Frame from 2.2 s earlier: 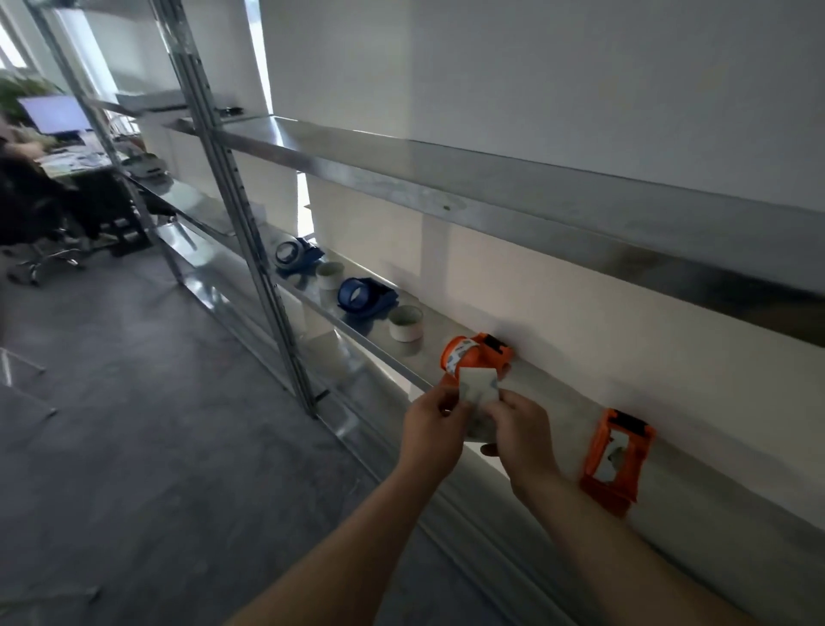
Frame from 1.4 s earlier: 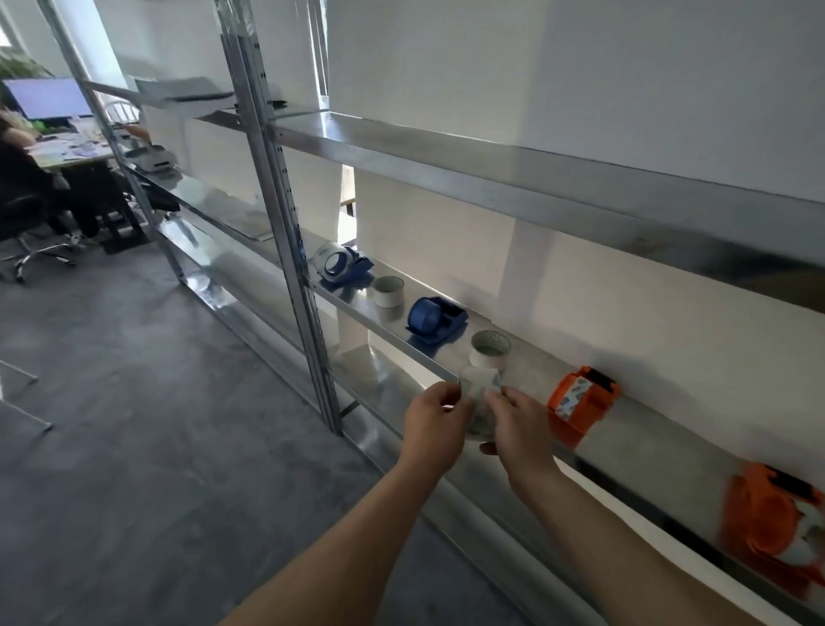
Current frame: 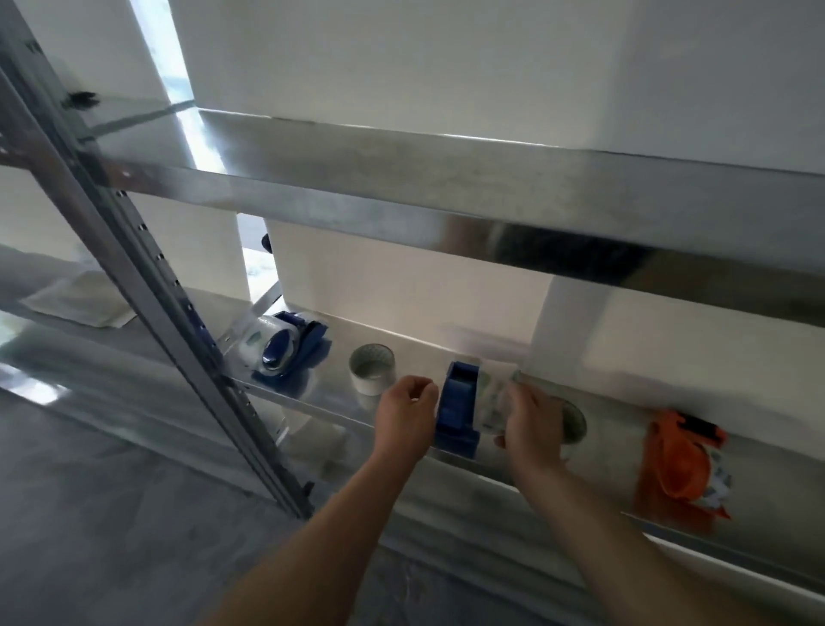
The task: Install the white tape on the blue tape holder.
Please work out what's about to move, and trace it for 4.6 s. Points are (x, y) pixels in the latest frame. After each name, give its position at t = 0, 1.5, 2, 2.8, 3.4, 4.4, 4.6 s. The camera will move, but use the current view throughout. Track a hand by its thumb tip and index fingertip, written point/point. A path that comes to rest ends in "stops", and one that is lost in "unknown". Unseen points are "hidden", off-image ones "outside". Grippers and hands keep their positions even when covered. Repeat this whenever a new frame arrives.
wide white tape roll: (495, 396) (482, 406) (473, 393) (455, 403) (442, 386) (423, 384) (429, 380)
blue tape holder: (458, 405) (458, 405) (454, 404) (463, 407) (484, 391) (450, 421) (444, 421)
left hand: (430, 385)/(436, 384) (449, 370)/(456, 384) (447, 374)/(456, 385) (448, 404)/(453, 396) (419, 371)/(428, 370) (428, 385)/(434, 398) (430, 388)/(429, 394)
right hand: (511, 387)/(496, 403) (495, 405)/(486, 419) (492, 388)/(480, 394) (485, 404)/(462, 410) (473, 401)/(465, 389) (430, 443)/(427, 405) (424, 440)/(423, 404)

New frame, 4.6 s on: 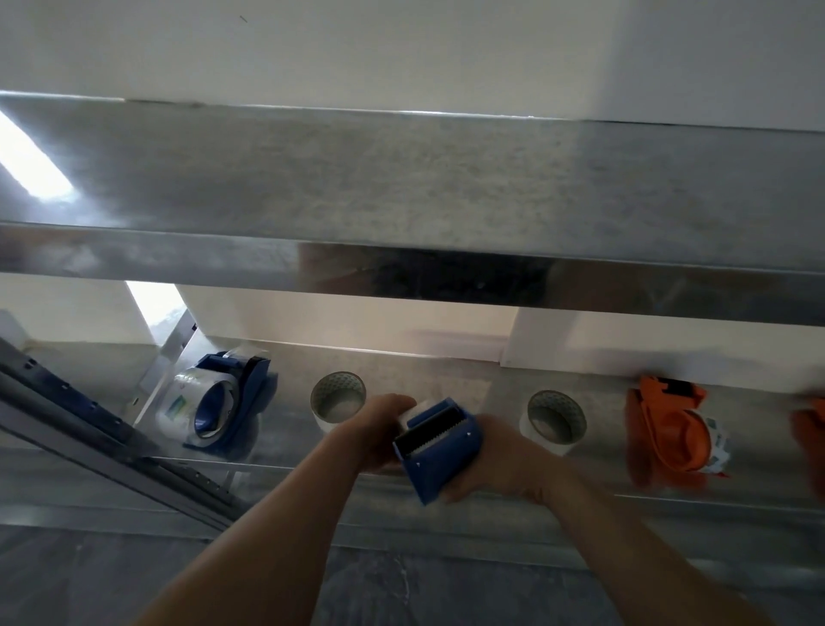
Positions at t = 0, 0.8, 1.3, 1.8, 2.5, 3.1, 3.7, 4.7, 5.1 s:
wide white tape roll: (418, 413) (426, 413) (427, 416) (430, 429) (410, 447) (417, 441) (433, 437) (429, 422) (427, 424)
blue tape holder: (438, 448) (444, 457) (446, 456) (453, 473) (424, 494) (434, 494) (453, 490) (438, 473) (434, 472)
left hand: (416, 415)/(417, 424) (420, 389)/(420, 393) (416, 391)/(418, 393) (415, 407)/(421, 409) (408, 411)/(411, 414) (410, 418)/(418, 422) (427, 408)/(433, 414) (424, 400)/(429, 404) (430, 400)/(431, 406)
right hand: (436, 500)/(421, 448) (434, 485)/(427, 442) (437, 482)/(432, 443) (443, 500)/(440, 457) (410, 525)/(409, 479) (426, 527)/(423, 484) (441, 524)/(438, 475) (431, 503)/(429, 439) (431, 500)/(431, 449)

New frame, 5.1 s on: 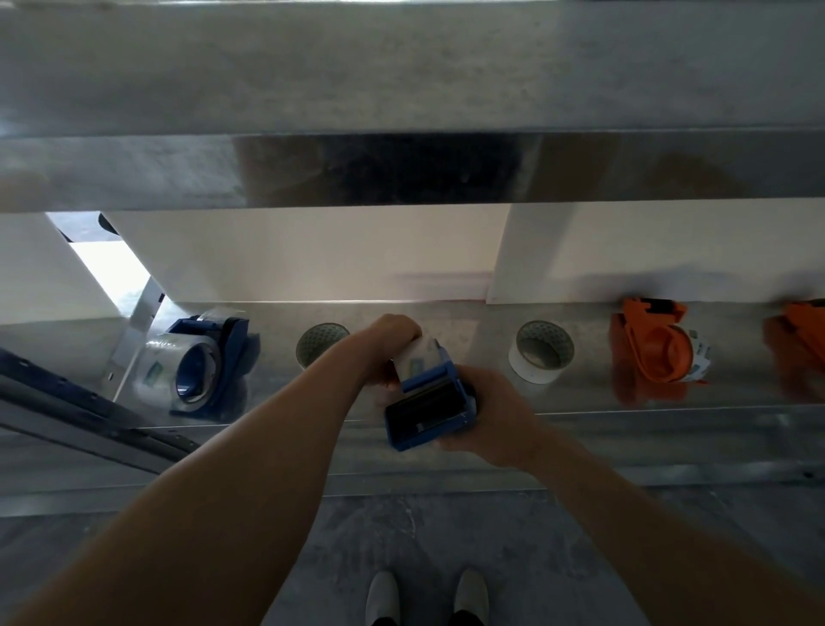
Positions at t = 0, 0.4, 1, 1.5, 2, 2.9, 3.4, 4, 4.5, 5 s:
wide white tape roll: (418, 363) (416, 362) hidden hidden (431, 379) (435, 388) (438, 393) (438, 394) (438, 395) hidden
blue tape holder: (429, 407) (427, 406) (443, 400) (456, 385) (472, 376) (472, 391) (480, 387) (465, 391) (477, 397) (471, 400)
left hand: (419, 339)/(420, 345) (414, 342)/(417, 346) (398, 293)/(403, 296) (374, 308)/(382, 307) (374, 326)/(374, 323) (397, 302)/(391, 302) (403, 327)/(389, 322) (412, 311)/(402, 305) (412, 320)/(402, 317) (413, 330)/(403, 326)
right hand: (428, 433)/(424, 385) (427, 434)/(422, 387) (441, 443)/(433, 398) (446, 431)/(438, 388) (454, 418)/(448, 374) (462, 434)/(457, 389) (473, 425)/(458, 379) (460, 430)/(450, 390) (468, 443)/(459, 397) (462, 451)/(456, 400)

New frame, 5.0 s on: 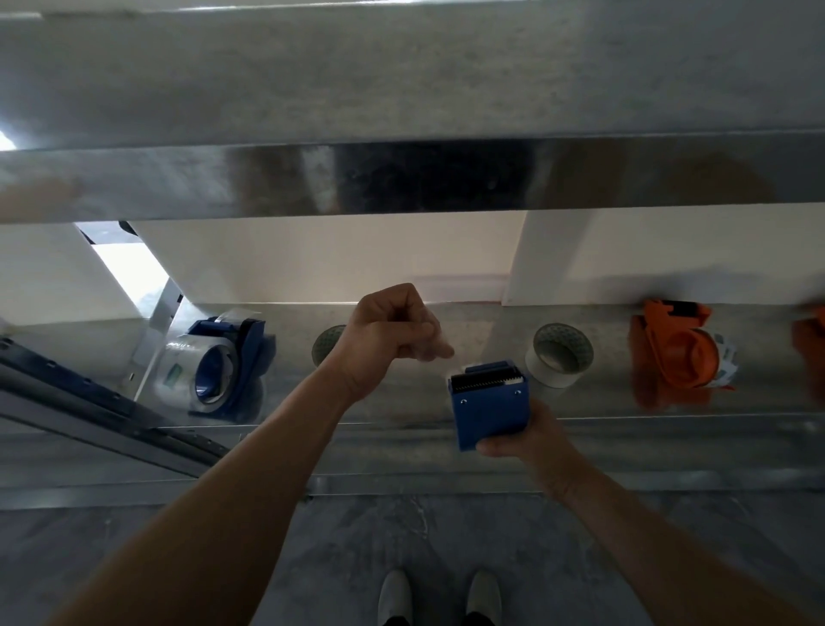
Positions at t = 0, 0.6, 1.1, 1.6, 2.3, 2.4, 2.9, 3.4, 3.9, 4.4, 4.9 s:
blue tape holder: (489, 405) (487, 405) (473, 407) (472, 410) (464, 406) (462, 405) (452, 397) (462, 393) (452, 382) (455, 348) (453, 342)
left hand: (430, 334)/(420, 330) (446, 325)/(436, 326) (470, 286)/(456, 290) (432, 278)/(422, 284) (422, 269)/(412, 277) (422, 266)/(411, 274) (431, 256)/(418, 265) (470, 337)/(456, 347) (452, 352)/(443, 355) (400, 331)/(395, 332) (422, 354)/(433, 350)
right hand: (480, 457)/(473, 404) (480, 448)/(472, 405) (465, 449)/(461, 408) (469, 455)/(462, 406) (464, 440)/(452, 407) (464, 436)/(452, 407) (450, 420)/(441, 395) (445, 384)/(445, 387) (450, 339)/(432, 367) (465, 326)/(446, 342) (467, 324)/(437, 343)

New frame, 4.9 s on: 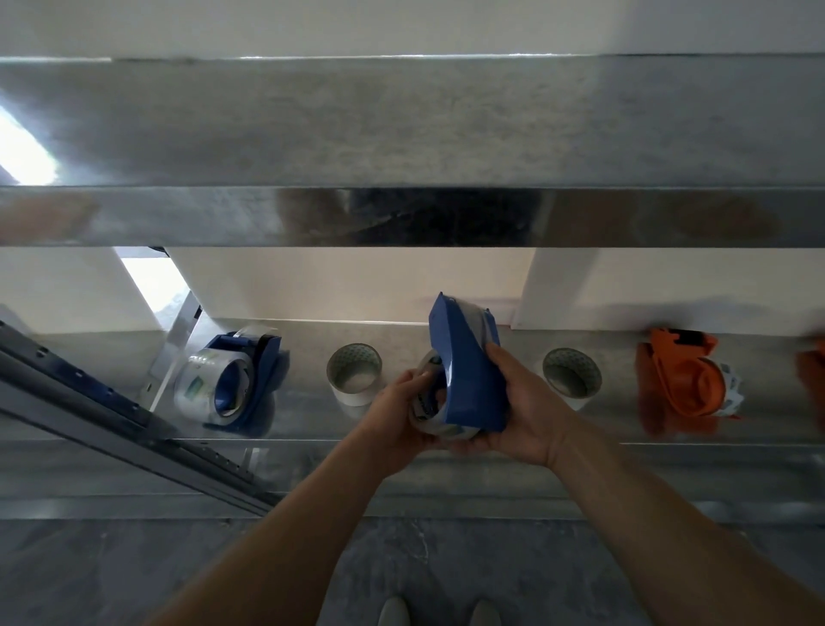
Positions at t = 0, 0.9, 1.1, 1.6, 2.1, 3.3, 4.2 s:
wide white tape roll: (438, 400) (448, 384) (447, 389) (447, 388) (452, 393) stops
blue tape holder: (467, 364) (463, 381) (458, 386) (455, 387) stops
left hand: (436, 374)/(446, 371) (437, 378)/(433, 343) (439, 389)/(431, 345) (440, 390)/(429, 343) (445, 398)/(434, 350) (442, 395)/(433, 353) (437, 393)/(422, 351)
right hand: (481, 347)/(451, 364) (465, 386)/(463, 363) (462, 388)/(454, 372) (461, 387)/(456, 391) (464, 391)/(467, 403) (475, 395)/(485, 391) (481, 394)/(499, 383)

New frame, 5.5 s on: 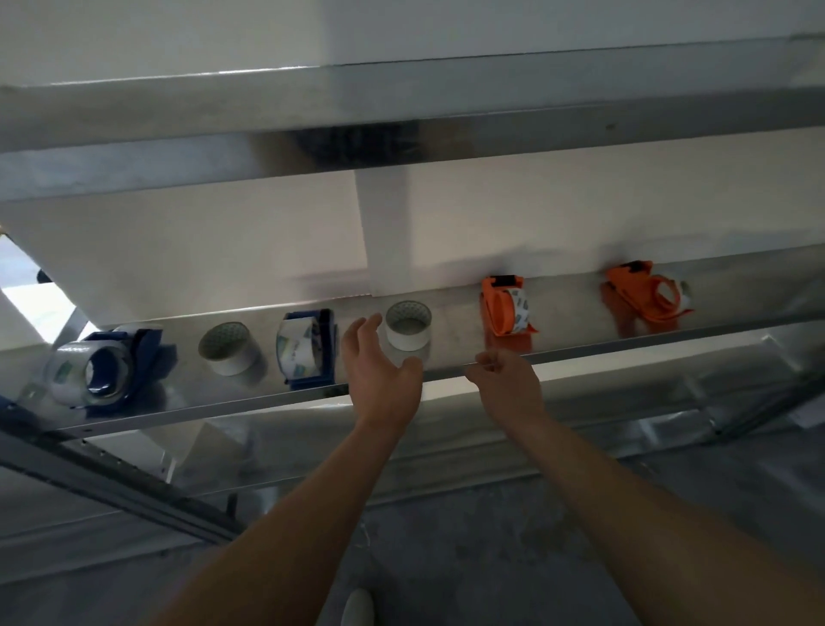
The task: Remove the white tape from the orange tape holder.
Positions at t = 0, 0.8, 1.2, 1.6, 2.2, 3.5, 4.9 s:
narrow white printed tape roll: (517, 310) (517, 310) (517, 310) (517, 310) (516, 303) (566, 271) (561, 298)
left hand: (411, 361)/(379, 316) (472, 353)/(456, 311) (503, 338)/(477, 304) (514, 328)/(487, 309) (512, 323)/(511, 315) (506, 314)/(511, 310) (506, 316)/(502, 313)
right hand: (468, 368)/(475, 357) (507, 360)/(511, 355) (526, 340)/(529, 338) (551, 310)/(553, 302) (517, 308)/(518, 303) (567, 279)/(567, 294) (554, 303)/(551, 295)

